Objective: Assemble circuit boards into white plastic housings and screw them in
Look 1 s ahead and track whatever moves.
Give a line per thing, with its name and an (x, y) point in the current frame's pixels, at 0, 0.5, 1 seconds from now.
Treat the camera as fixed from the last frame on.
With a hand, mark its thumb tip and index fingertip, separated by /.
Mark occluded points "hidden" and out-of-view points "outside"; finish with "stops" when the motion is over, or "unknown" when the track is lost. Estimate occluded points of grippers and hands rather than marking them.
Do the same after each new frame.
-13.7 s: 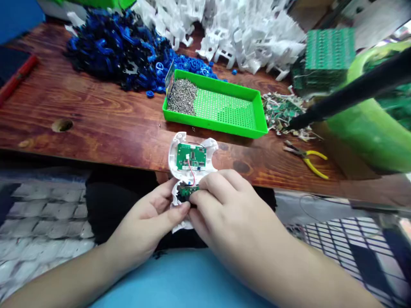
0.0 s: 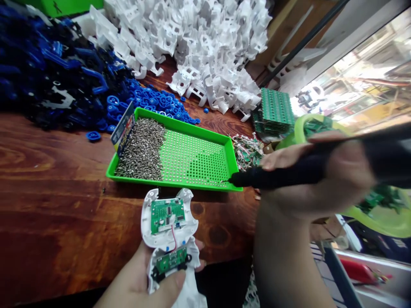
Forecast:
black electric screwdriver: (331, 164) (304, 184) hidden

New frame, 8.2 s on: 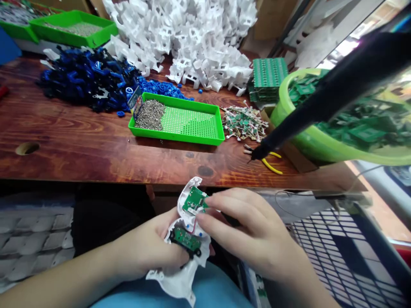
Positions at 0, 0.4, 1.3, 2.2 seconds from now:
white plastic housing with wired circuit boards: (185, 238) (195, 230) (196, 223) (195, 221)
left hand: (189, 269)/(211, 229) (200, 253)/(204, 211) (201, 248)/(209, 219) (187, 243)/(200, 224)
right hand: (218, 228)/(204, 224) (226, 244)/(204, 224) (219, 231)/(206, 229) (212, 224)/(205, 222)

